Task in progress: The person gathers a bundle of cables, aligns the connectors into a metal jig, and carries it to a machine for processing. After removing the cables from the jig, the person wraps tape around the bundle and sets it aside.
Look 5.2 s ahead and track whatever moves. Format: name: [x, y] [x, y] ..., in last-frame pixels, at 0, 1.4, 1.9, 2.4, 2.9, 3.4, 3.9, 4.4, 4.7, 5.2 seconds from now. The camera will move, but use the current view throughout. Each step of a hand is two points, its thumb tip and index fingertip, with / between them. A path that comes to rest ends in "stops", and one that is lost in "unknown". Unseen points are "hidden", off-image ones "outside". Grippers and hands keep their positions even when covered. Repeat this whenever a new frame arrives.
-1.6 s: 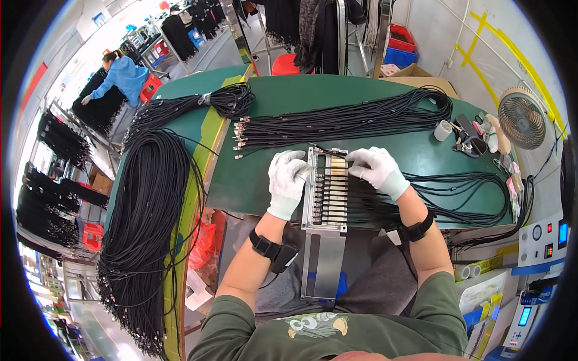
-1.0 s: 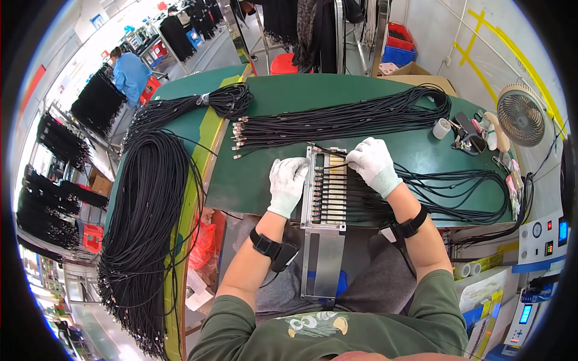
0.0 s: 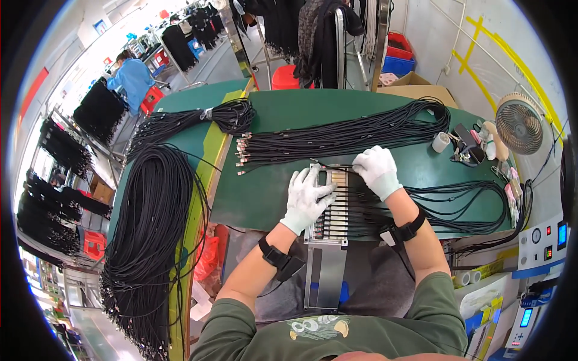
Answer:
left hand: [331, 195]/[330, 183] [329, 187]/[326, 173] [325, 185]/[321, 175] [325, 181]/[321, 178] [307, 173]/[304, 169] [322, 179]/[319, 168] [325, 180]/[320, 168] [328, 181]/[320, 178] [322, 176]/[315, 174] [326, 182]/[324, 180]
right hand: [355, 169]/[358, 166] [353, 182]/[357, 181] [358, 167]/[361, 163] [335, 187]/[337, 181] [355, 170]/[355, 167] [355, 177]/[350, 174] [357, 172]/[357, 167] [331, 186]/[335, 179] [345, 180]/[347, 171] [334, 189]/[335, 180]

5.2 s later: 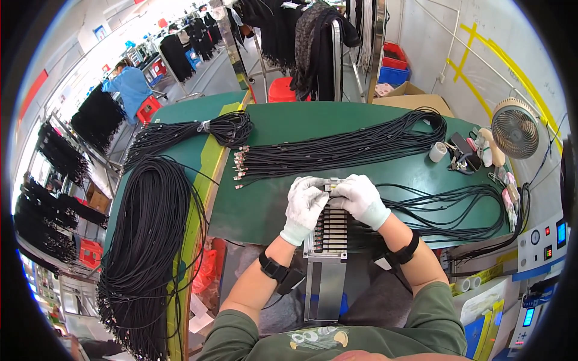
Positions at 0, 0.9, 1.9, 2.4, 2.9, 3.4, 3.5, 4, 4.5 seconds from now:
left hand: [325, 197]/[323, 196] [303, 183]/[300, 179] [307, 192]/[304, 184] [295, 217]/[293, 199] [300, 219]/[297, 201] [301, 229]/[298, 211] [299, 230]/[296, 212] [287, 220]/[285, 204] [278, 210]/[277, 197]
right hand: [334, 204]/[334, 195] [353, 183]/[355, 180] [352, 190]/[342, 184] [330, 296]/[310, 292] [350, 209]/[352, 183] [335, 219]/[337, 202] [334, 220]/[336, 203] [324, 223]/[330, 204] [309, 216]/[316, 198]

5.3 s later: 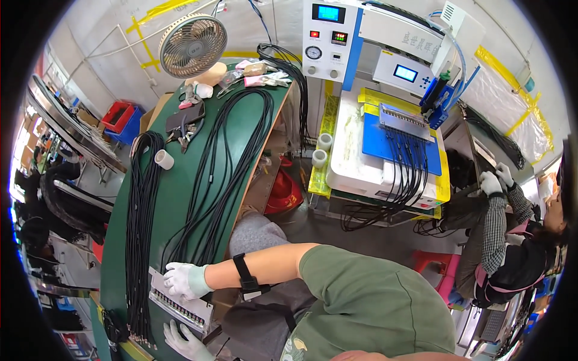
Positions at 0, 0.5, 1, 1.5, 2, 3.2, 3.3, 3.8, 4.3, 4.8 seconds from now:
left hand: [180, 326]/[170, 322] [180, 325]/[170, 322] [180, 326]/[170, 323] [187, 320]/[178, 317] [189, 301]/[182, 302] [189, 295]/[184, 297] [188, 296]/[183, 297] unknown
right hand: [186, 304]/[175, 293] [186, 303]/[176, 293] [186, 303]/[176, 294] [192, 292]/[184, 288] [192, 255]/[179, 253] [196, 262]/[183, 258] [197, 262]/[183, 258] [202, 265]/[183, 258] [195, 259]/[183, 256] [188, 265]/[180, 263]

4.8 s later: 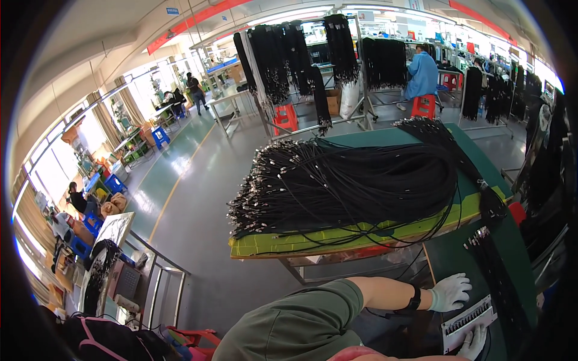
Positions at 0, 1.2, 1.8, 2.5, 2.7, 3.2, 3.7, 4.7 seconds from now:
left hand: [457, 308]/[462, 301] [455, 304]/[461, 297] [455, 302]/[461, 296] [456, 302]/[461, 296] [456, 302]/[461, 296] [455, 310]/[468, 286] [457, 299]/[473, 276] [460, 303]/[478, 277]

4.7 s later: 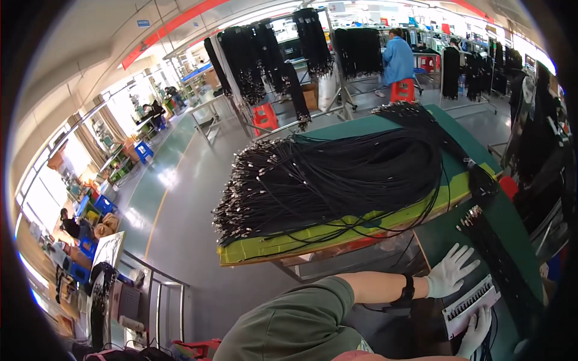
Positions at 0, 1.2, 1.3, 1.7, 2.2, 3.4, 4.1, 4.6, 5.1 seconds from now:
left hand: [459, 286]/[476, 258] [460, 294]/[470, 268] [458, 293]/[467, 268] [459, 291]/[467, 267] [460, 289]/[470, 263] [459, 290]/[466, 269] stops

